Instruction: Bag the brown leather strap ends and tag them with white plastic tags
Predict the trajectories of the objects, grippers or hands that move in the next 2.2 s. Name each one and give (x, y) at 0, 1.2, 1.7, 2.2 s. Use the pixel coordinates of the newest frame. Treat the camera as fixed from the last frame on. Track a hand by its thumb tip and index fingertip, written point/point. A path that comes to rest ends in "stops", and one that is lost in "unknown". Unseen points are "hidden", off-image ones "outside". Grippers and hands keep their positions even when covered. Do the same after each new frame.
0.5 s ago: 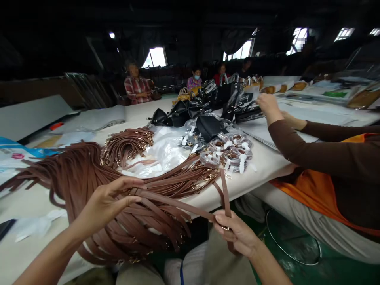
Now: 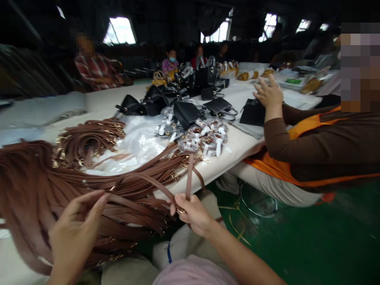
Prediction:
brown leather strap with gold buckle: (169, 196) (186, 212) (196, 220) (189, 202)
left hand: (115, 196)/(110, 192) (167, 222)/(162, 235) (176, 230)/(182, 231) unknown
right hand: (177, 196)/(169, 206) (174, 214)/(175, 225) (249, 128)/(246, 149) (248, 142)/(248, 136)

